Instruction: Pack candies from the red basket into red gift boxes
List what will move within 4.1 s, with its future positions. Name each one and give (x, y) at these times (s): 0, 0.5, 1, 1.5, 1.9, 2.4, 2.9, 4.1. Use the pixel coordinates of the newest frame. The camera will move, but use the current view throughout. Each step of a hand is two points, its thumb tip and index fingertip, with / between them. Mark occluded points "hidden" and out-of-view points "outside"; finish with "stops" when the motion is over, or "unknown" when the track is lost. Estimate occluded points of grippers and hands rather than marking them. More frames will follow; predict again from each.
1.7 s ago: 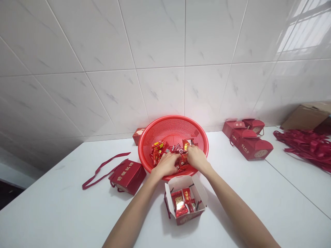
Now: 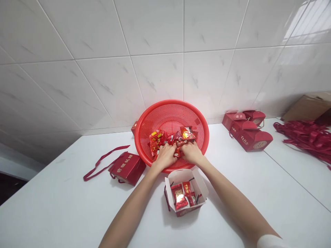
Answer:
left hand: (174, 157)/(176, 152) (172, 151)/(174, 142) (174, 156)/(175, 145) (175, 146)/(175, 136) (173, 142)/(174, 135) (174, 142)/(175, 135) (173, 141)/(175, 136) (171, 144)/(174, 135)
right hand: (183, 153)/(182, 152) (181, 152)/(179, 150) (177, 156)/(179, 152) (176, 146)/(174, 143) (179, 140)/(176, 139) (180, 145)/(177, 144) (179, 145)/(177, 143) (176, 151)/(173, 147)

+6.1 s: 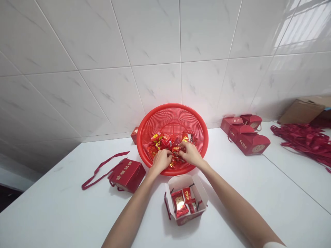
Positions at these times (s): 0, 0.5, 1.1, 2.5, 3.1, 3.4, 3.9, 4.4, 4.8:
red plastic basket: (172, 138) (174, 138) (173, 135) (180, 151) stops
left hand: (171, 155)/(174, 155) (171, 146)/(173, 147) (178, 153)/(180, 152) (180, 168)/(184, 170) (182, 173)/(184, 165) (183, 175)/(183, 165) (181, 176)/(184, 166) (177, 164)/(181, 164) (175, 155)/(178, 153)
right hand: (181, 152)/(177, 148) (178, 151)/(176, 148) (180, 154)/(178, 154) (186, 165)/(185, 162) (186, 162)/(187, 163) (183, 167)/(188, 166) (185, 167)/(185, 166) (187, 151)/(184, 149) (179, 156)/(180, 159)

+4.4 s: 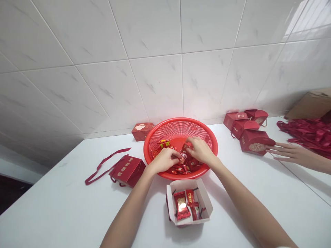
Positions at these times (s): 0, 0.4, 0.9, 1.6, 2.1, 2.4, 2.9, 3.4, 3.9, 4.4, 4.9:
red gift box with cord handles: (188, 203) (188, 203) (188, 203) (188, 203) (188, 203) (188, 203) (188, 203) (188, 203) (189, 211) (190, 205) (191, 202)
left hand: (178, 161)/(182, 160) (176, 152)/(179, 149) (180, 171)/(185, 170) (179, 172)/(183, 175) (179, 160)/(183, 158) (180, 158)/(181, 157) (178, 157)/(178, 156) (177, 183)/(177, 188) (182, 210)/(183, 213) (179, 197)/(174, 199) (182, 207)/(181, 205)
right hand: (188, 148)/(185, 146) (179, 153)/(181, 156) (189, 145)/(187, 142) (191, 165)/(184, 166) (185, 159)/(183, 161) (184, 158)/(183, 158) (184, 152)/(182, 153) (203, 188)/(205, 193) (197, 234)/(197, 217) (199, 205)/(201, 203) (184, 225)/(191, 188)

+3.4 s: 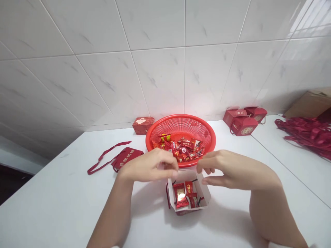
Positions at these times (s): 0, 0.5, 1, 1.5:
left hand: (178, 172)/(177, 177) (181, 197)/(182, 199) (178, 186)/(174, 187) (181, 194)/(180, 193)
right hand: (202, 178)/(203, 182) (195, 217)/(195, 204) (197, 194)/(199, 191) (183, 211)/(190, 179)

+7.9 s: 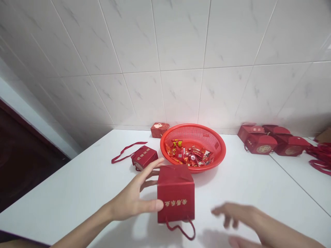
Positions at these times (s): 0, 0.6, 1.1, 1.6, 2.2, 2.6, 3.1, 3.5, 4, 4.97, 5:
red gift box with cord handles: (176, 194) (178, 197) (174, 195) (175, 198) (180, 196) (180, 197) (180, 197) (179, 200) (177, 201) (182, 198) (181, 198)
left hand: (161, 201)/(164, 161) (162, 174)/(176, 212) (171, 181)/(175, 178) (168, 183)/(165, 183) (164, 191)/(174, 180) (174, 193)/(180, 181) (177, 191)/(179, 182) (171, 170)/(173, 172) (169, 174)/(170, 176) (171, 168)/(170, 176) (171, 167)/(170, 175)

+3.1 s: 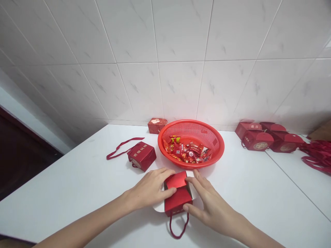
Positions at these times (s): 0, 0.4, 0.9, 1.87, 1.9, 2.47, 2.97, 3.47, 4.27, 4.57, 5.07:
red and gold candy packet: hidden hidden hidden hidden hidden hidden hidden hidden (184, 131) (192, 135) (208, 129)
left hand: (174, 188)/(177, 179) (169, 167)/(171, 168) (167, 171)/(167, 173) (169, 165)/(168, 173) (168, 164)/(167, 172) (177, 159)/(180, 147) (183, 151)/(184, 141) (186, 130)/(178, 137) (191, 131)/(183, 134) (196, 126)/(193, 133) (186, 148)/(193, 143)
right hand: (185, 206)/(184, 182) (184, 206)/(180, 185) (192, 202)/(185, 199) (199, 205)/(196, 185) (201, 203)/(198, 183) (192, 138)/(189, 137) (195, 138)/(192, 136) (195, 138)/(195, 134) (194, 139)/(196, 134) (192, 137)/(193, 137) (209, 129)/(209, 130)

